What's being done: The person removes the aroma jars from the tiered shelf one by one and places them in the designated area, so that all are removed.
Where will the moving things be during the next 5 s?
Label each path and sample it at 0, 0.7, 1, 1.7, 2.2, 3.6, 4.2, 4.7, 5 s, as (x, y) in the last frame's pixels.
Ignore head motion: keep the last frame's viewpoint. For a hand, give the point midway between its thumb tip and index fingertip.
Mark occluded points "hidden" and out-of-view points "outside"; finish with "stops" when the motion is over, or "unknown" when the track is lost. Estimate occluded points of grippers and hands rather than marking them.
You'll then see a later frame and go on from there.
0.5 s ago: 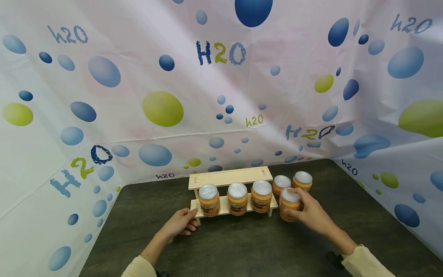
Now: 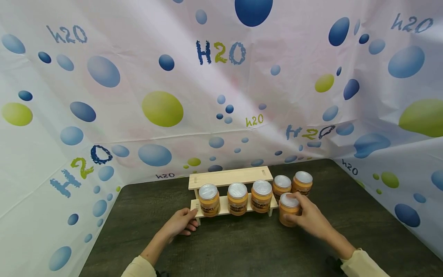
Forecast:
right hand: (285, 206) (286, 209) (287, 212) (288, 212) (288, 199) (257, 194) (256, 193) (256, 190) (259, 184)

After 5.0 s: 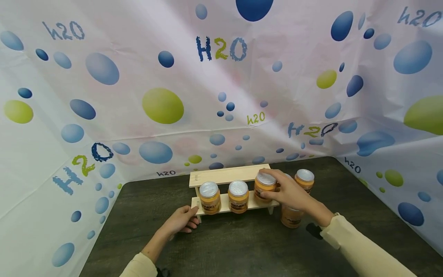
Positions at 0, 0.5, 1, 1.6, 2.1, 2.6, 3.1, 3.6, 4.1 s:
orange aroma jar with silver lid: (265, 187) (274, 181) (283, 180) (305, 180) (318, 189) (321, 202) (318, 207) (318, 211) (318, 211)
right hand: (261, 183) (269, 176) (279, 175) (302, 175) (315, 184) (318, 196) (313, 203) (314, 206) (314, 206)

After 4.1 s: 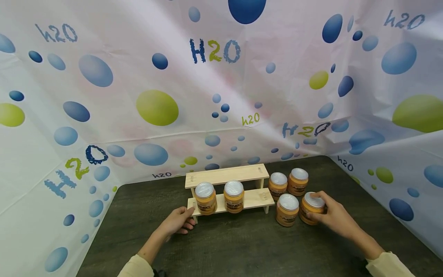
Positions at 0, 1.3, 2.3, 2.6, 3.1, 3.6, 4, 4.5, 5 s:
right hand: (308, 204) (310, 198) (266, 174) (248, 177) (230, 190) (229, 194) stops

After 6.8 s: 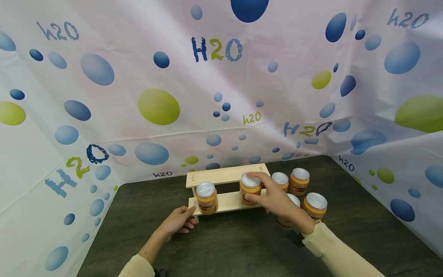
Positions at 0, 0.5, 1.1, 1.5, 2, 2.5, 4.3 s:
orange aroma jar with silver lid: (251, 189) (267, 193) (283, 207) (292, 216) (298, 231) stops
right hand: (246, 185) (263, 189) (282, 202) (290, 214) (296, 229) (295, 232) (255, 189)

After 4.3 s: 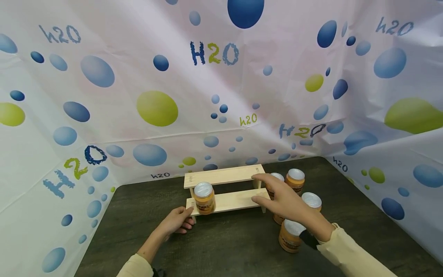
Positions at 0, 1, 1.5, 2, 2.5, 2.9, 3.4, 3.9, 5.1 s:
orange aroma jar with silver lid: (204, 199) (204, 199) (204, 198) (204, 198) (205, 198) (204, 199) (204, 199) (204, 195) (214, 192)
right hand: (252, 188) (208, 189) (202, 195) (199, 196) (199, 196) (199, 196) (199, 196) (199, 193) (209, 190)

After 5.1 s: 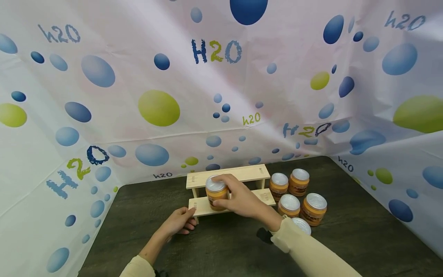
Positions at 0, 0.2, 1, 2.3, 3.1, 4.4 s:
orange aroma jar with silver lid: (217, 193) (222, 192) (243, 191) (295, 189) (323, 198) (327, 230)
right hand: (212, 191) (216, 189) (238, 187) (292, 184) (320, 194) (323, 225)

